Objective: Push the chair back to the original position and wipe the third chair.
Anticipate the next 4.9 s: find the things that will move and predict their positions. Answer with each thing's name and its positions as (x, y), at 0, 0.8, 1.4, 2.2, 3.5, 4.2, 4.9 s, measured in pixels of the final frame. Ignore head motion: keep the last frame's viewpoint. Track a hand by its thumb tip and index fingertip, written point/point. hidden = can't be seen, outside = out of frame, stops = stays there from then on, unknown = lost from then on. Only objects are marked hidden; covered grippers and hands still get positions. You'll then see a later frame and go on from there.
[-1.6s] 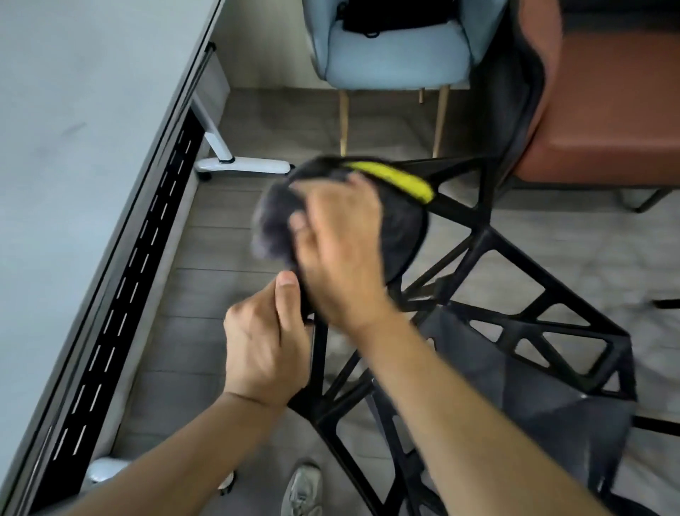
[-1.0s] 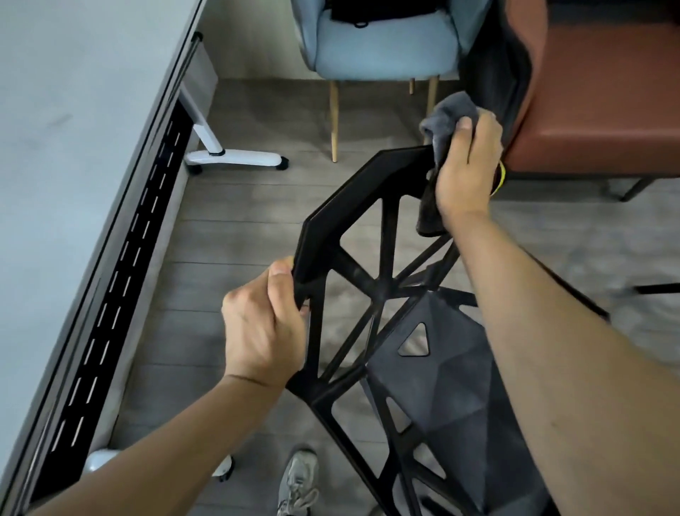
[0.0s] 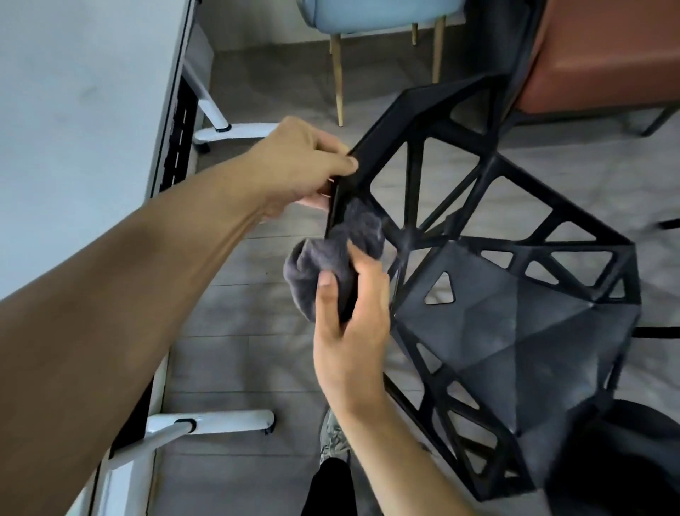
gray cloth with yellow trim: (331, 261) (341, 301) (349, 270) (386, 286) (461, 210) (571, 239) (608, 365)
black geometric lattice chair: (452, 277) (479, 292) (471, 289) (474, 276) (485, 272) (457, 275) (464, 279)
left hand: (356, 162)/(356, 174) (348, 159)/(356, 173) (343, 160)/(347, 183) (344, 160)/(355, 163) (347, 201)/(343, 201) (344, 162)/(336, 174) (436, 92)/(418, 94)
right hand: (327, 275)/(341, 247) (355, 311)/(366, 262) (345, 257)/(359, 230) (397, 266)/(401, 248) (467, 193)/(478, 173) (560, 193)/(599, 158) (603, 315)/(628, 320)

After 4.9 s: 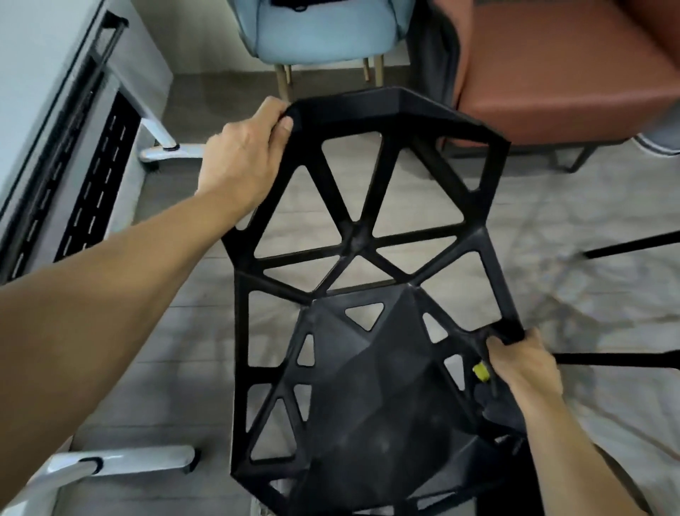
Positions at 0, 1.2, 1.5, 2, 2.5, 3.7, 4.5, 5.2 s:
gray cloth with yellow trim: (497, 392) (370, 228) (363, 258) (349, 277) (266, 275) (325, 264) (265, 302) (215, 364)
left hand: (286, 116)/(280, 118) (245, 334)/(228, 296) (240, 333)/(226, 296) (240, 336)/(224, 300) (239, 334)/(224, 300) (238, 335)/(219, 300) (231, 338)/(223, 323) (217, 413)/(227, 421)
right hand: (492, 340)/(517, 345) (361, 244)/(352, 225) (353, 268)/(354, 252) (340, 277)/(347, 263) (261, 283)/(258, 264) (333, 268)/(332, 252) (272, 297)/(268, 280) (213, 371)/(218, 348)

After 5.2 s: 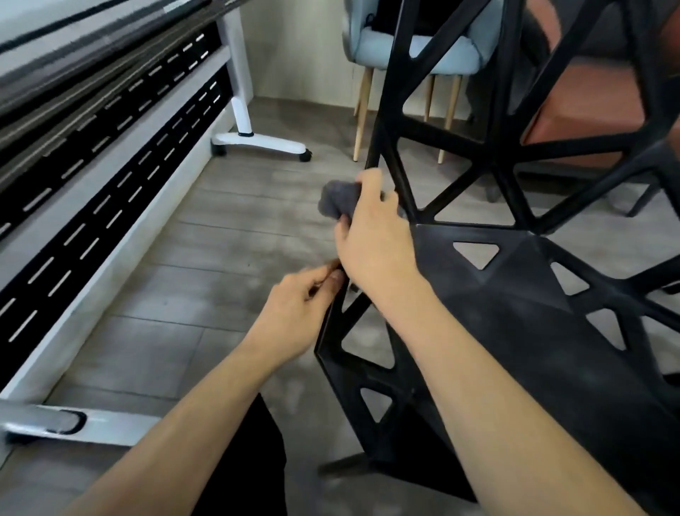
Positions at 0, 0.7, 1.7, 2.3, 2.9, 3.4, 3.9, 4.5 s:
gray cloth with yellow trim: (348, 204) (355, 161) (428, 233) (416, 229) (419, 246) (410, 268) (412, 273) (434, 239)
left hand: (335, 273)/(344, 288) (327, 150)/(335, 166) (369, 132)/(374, 144) (363, 149)/(372, 145) (363, 142)/(369, 146) stops
right hand: (343, 214)/(360, 181) (357, 172)/(371, 147) (441, 205)/(451, 182) (424, 224)/(423, 220) (427, 225)/(424, 219) (413, 246)/(407, 247) (409, 258)/(406, 261) (434, 230)/(425, 228)

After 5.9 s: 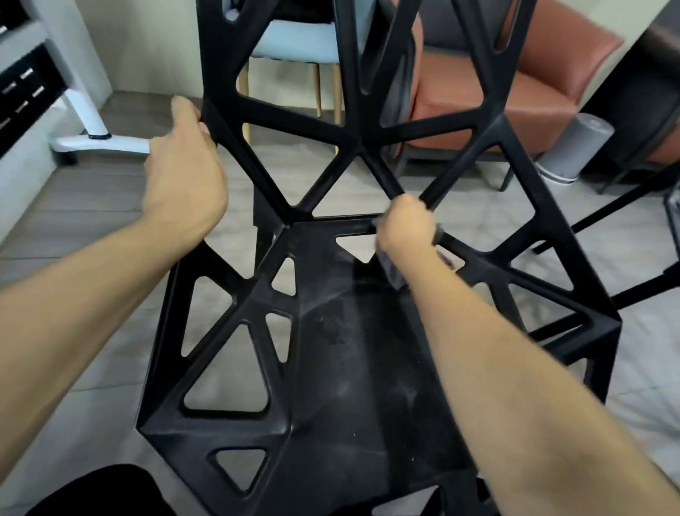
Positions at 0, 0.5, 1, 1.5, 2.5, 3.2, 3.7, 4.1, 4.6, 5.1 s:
gray cloth with yellow trim: (398, 250) (433, 244) (417, 253) (378, 276) (280, 248) (226, 360) (412, 280) (307, 312) (315, 278) (390, 271)
left hand: (194, 126)/(201, 129) (199, 121)/(202, 129) (197, 124)/(200, 134) (195, 125)/(196, 128) (185, 131)/(201, 140) (169, 218)/(200, 232) (171, 231)/(180, 194) (172, 238)/(182, 192) (172, 236)/(181, 189) (266, 285)/(266, 234)
right hand: (390, 217)/(398, 212) (416, 215)/(414, 210) (410, 216)/(417, 203) (375, 230)/(374, 228) (275, 239)/(281, 215) (180, 377)/(201, 346) (421, 253)/(433, 237) (276, 321)/(272, 287) (305, 284)/(298, 258) (380, 269)/(383, 247)

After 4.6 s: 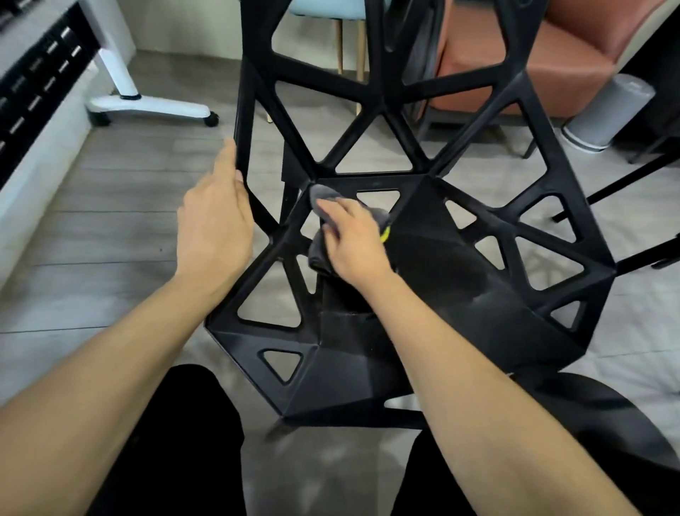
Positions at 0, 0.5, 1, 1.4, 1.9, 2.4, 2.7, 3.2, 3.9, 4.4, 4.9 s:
gray cloth with yellow trim: (342, 226) (409, 223) (378, 275) (357, 308) (492, 274) (325, 338) (491, 309) (383, 356) (354, 372) (277, 359) (325, 376)
left hand: (231, 177)/(236, 137) (304, 224)/(304, 180) (316, 259)/(313, 219) (317, 259)/(315, 221) (316, 257)/(313, 222) (310, 259)/(310, 225) (305, 257)/(309, 228) (308, 258)/(307, 230) (308, 259)/(310, 233) (237, 200)/(256, 202) (233, 201)/(254, 187)
right hand: (333, 230)/(327, 207) (401, 220)/(404, 201) (374, 275)/(371, 252) (341, 310)/(347, 284) (481, 271)/(484, 252) (301, 338)/(320, 306) (484, 307)/(487, 289) (384, 361)/(383, 327) (338, 375)/(344, 344) (259, 359)/(266, 319) (306, 391)/(307, 345)

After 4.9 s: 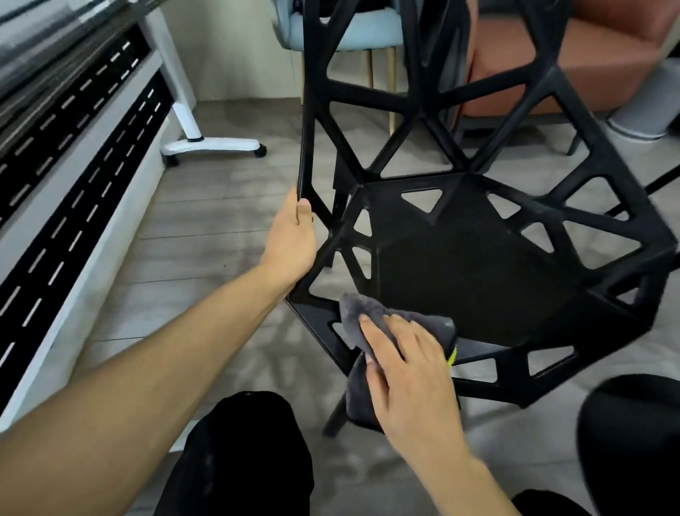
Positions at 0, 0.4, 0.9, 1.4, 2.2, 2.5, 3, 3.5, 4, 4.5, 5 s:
gray cloth with yellow trim: (391, 346) (391, 234) (389, 226) (373, 204) (380, 201) (383, 198) (474, 205) (528, 261) (490, 189) (589, 200) (570, 207)
left hand: (304, 201)/(318, 190) (329, 235)/(331, 193) (366, 279)/(351, 240) (366, 278)/(351, 241) (363, 278)/(341, 255) (359, 278)/(339, 257) (356, 275)/(337, 259) (447, 260)/(450, 230) (449, 250)/(448, 218) (450, 247)/(448, 215) (464, 228)/(462, 215)
right hand: (376, 358)/(373, 319) (382, 225)/(385, 205) (380, 224)/(377, 209) (360, 195)/(355, 190) (368, 209)/(361, 197) (361, 196)/(356, 187) (456, 206)/(455, 197) (518, 259)/(510, 242) (475, 187)/(467, 170) (580, 216)/(563, 199) (572, 198)/(560, 181)

